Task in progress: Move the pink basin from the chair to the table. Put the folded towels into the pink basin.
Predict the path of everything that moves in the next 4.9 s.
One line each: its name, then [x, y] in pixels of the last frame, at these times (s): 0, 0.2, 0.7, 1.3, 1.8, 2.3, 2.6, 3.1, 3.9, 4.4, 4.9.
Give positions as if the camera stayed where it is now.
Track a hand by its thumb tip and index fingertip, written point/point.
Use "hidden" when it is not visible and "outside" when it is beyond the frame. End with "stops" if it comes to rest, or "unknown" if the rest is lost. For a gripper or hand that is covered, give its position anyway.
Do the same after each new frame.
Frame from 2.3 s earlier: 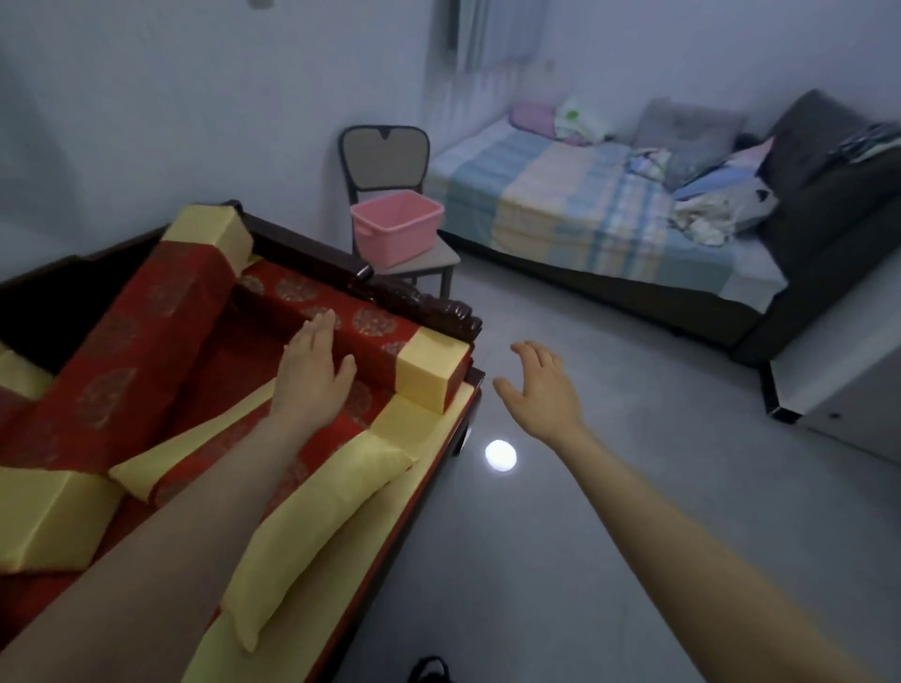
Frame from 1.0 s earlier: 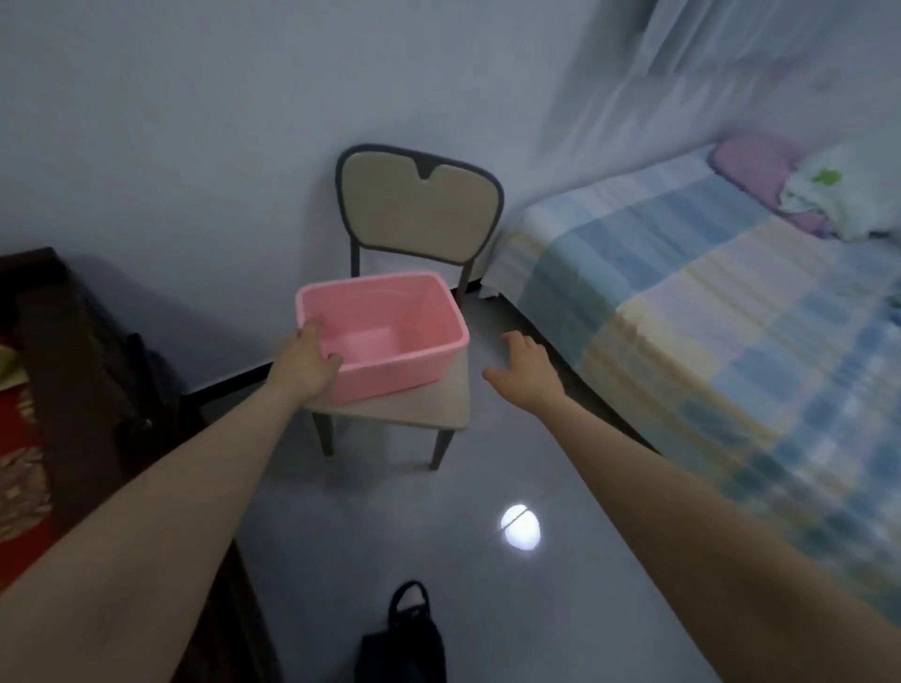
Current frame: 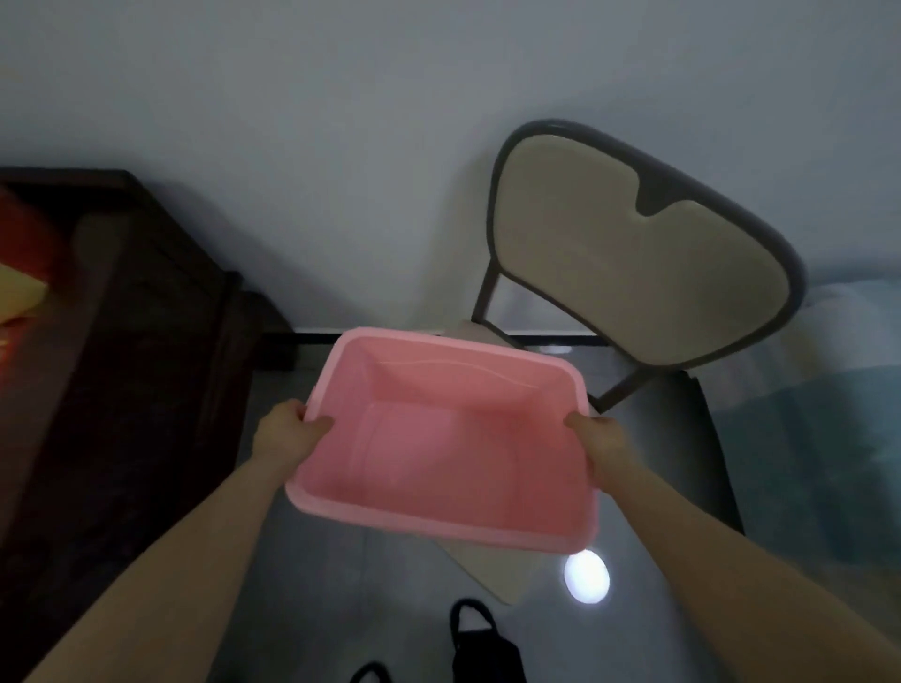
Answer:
pink plastic basin: [450, 439] [379, 424] outside hidden hidden hidden hidden outside outside stops
left hand: [330, 420]/[310, 426] [208, 434]/[188, 443] unknown
right hand: [565, 419]/[568, 429] [498, 379]/[504, 384] outside unknown

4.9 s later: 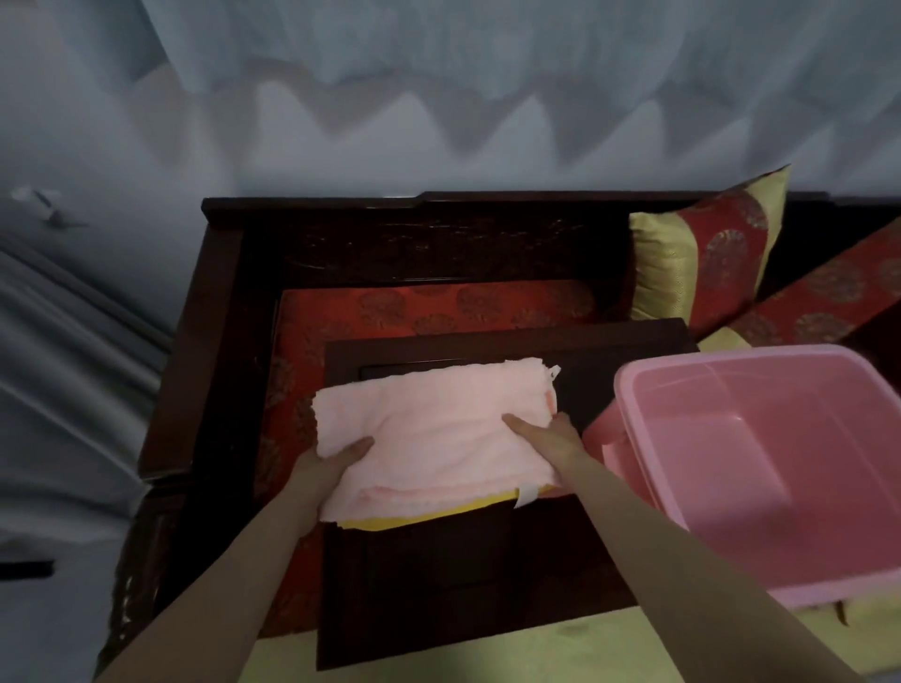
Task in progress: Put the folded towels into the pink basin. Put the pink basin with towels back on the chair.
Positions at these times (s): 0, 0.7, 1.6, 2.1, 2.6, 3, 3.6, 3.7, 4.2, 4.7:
pink plastic basin: [760, 472] [760, 472] [760, 472] [760, 472] [760, 472] [760, 472] [760, 472] [760, 472] [777, 469] outside
stack of folded towels: [439, 442] [368, 498] [769, 383] [756, 466] [726, 485] [770, 488] [766, 494] [766, 494] [771, 491] outside
left hand: [371, 439]/[350, 440] [289, 507]/[292, 506] [810, 396]/[736, 390] [794, 474]/[741, 457] [716, 488]/[650, 496] [745, 482]/[732, 411] [729, 530]/[680, 439] [731, 511]/[692, 430] [655, 449]/[633, 454] [803, 416]/[774, 428]
right hand: [498, 415]/[541, 422] [440, 461]/[479, 450] outside/[867, 375] [827, 464]/[807, 446] [801, 468]/[796, 474] [812, 457]/[778, 415] [805, 502]/[784, 427] [825, 478]/[807, 418] [892, 420]/[899, 415] outside

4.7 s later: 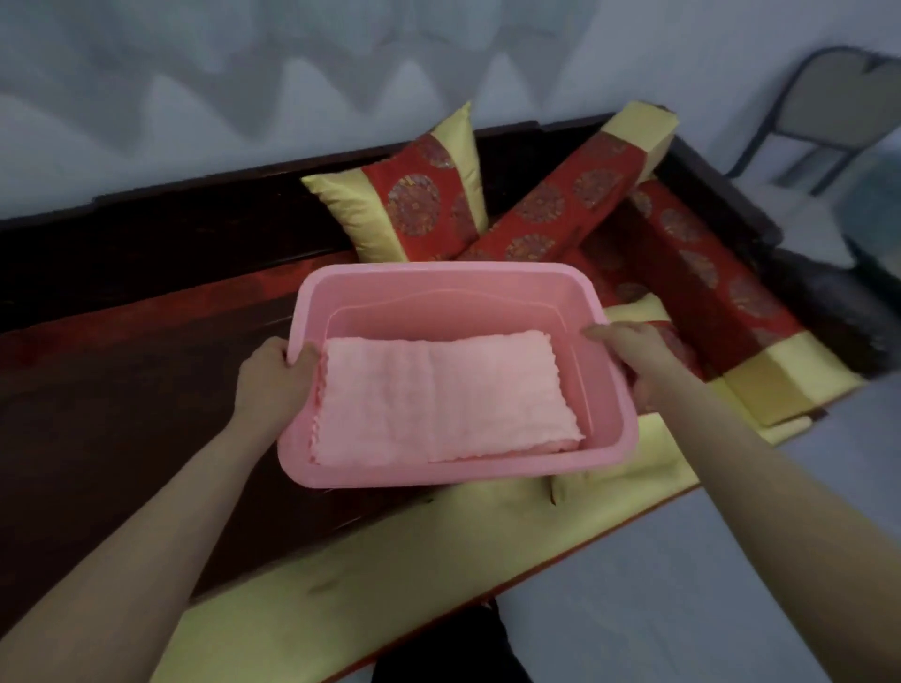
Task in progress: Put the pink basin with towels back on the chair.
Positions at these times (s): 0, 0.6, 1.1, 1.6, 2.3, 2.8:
pink plastic basin: [455, 375] outside outside outside outside [846, 180]
stack of folded towels: [443, 400] outside outside outside outside [845, 183]
left hand: [309, 341]/[303, 357] [857, 315]/[810, 323] outside outside [896, 146]/[877, 157] [803, 174]/[794, 181]
right hand: [580, 336]/[586, 341] outside outside outside outside [894, 157]/[896, 165]

